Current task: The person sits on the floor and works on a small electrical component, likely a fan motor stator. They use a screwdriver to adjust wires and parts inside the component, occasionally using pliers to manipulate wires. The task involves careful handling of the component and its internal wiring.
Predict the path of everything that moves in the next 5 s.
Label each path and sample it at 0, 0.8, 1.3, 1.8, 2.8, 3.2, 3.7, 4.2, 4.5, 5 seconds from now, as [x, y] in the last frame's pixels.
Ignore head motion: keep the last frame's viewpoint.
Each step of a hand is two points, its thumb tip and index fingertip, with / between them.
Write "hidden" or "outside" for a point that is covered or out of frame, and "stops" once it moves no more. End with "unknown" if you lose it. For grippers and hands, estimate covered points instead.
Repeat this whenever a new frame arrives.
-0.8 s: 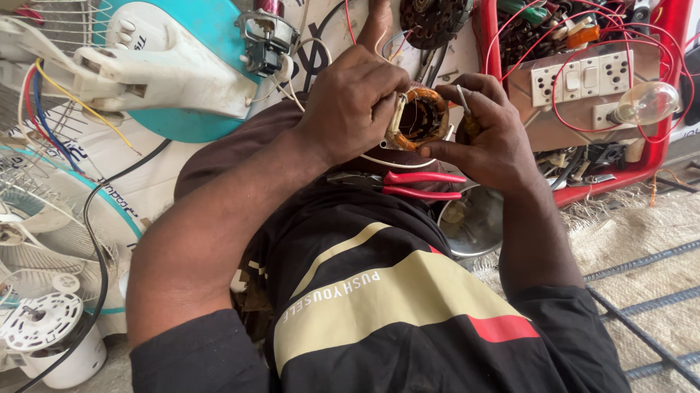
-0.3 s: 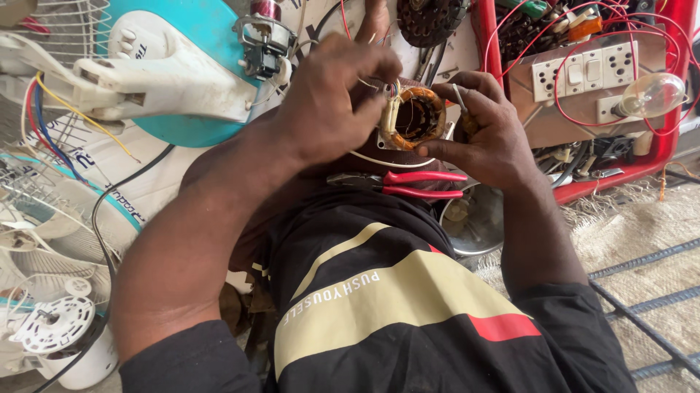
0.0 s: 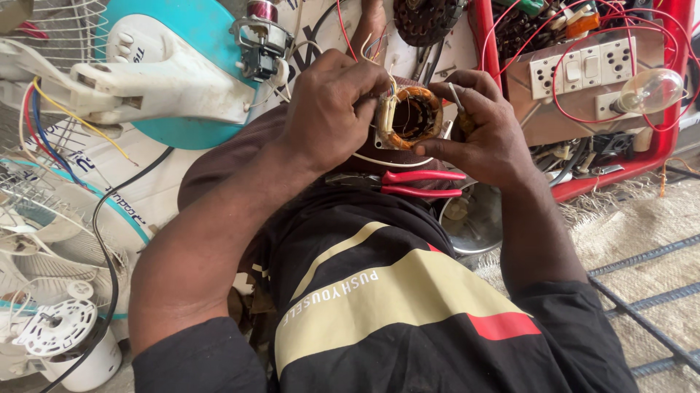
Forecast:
fan motor stator with copper windings: [411, 118] [411, 119] [412, 117] [409, 116] [407, 115] [407, 115] [407, 118] [409, 115] [401, 107] [399, 100]
left hand: [375, 94]/[383, 84] [362, 97]/[372, 80] [385, 92]/[387, 88] [379, 82]/[382, 78] [353, 88]/[360, 68] [351, 97]/[352, 86] [410, 47]/[409, 55] [356, 84]/[353, 73] [409, 173]/[371, 101] [432, 153]/[373, 79]
right hand: [418, 155]/[432, 88] [418, 154]/[432, 88] [417, 154]/[430, 88] [414, 153]/[428, 86] [411, 153]/[427, 86] [412, 152]/[426, 84] [413, 154]/[426, 88] [413, 152]/[431, 85] [403, 140]/[428, 80] [404, 124]/[429, 81]

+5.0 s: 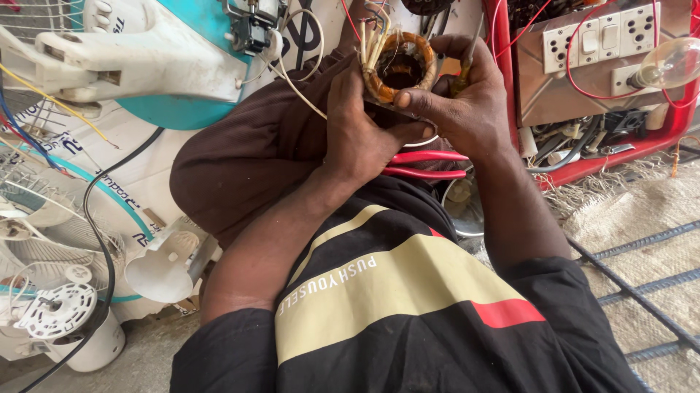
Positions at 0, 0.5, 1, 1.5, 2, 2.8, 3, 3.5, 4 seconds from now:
fan motor stator with copper windings: [399, 70] [406, 70] [399, 137] [401, 137] [403, 138] [401, 139] [398, 142] [398, 143] [404, 145]
yellow-handled screwdriver: [463, 72] [474, 73] [485, 116] [457, 91] [454, 76] [464, 107] [465, 109] [479, 110] hidden
left hand: [433, 128]/[371, 45] [436, 128]/[383, 42] [391, 176]/[381, 103] [393, 176]/[385, 102] [391, 176]/[388, 106] stops
right hand: [403, 96]/[432, 49] [417, 110]/[443, 56] [462, 111]/[457, 103] [419, 114]/[427, 81] [407, 97]/[422, 72] [431, 115]/[433, 103] [432, 116]/[432, 104] [449, 113]/[448, 103] [417, 129]/[420, 108]

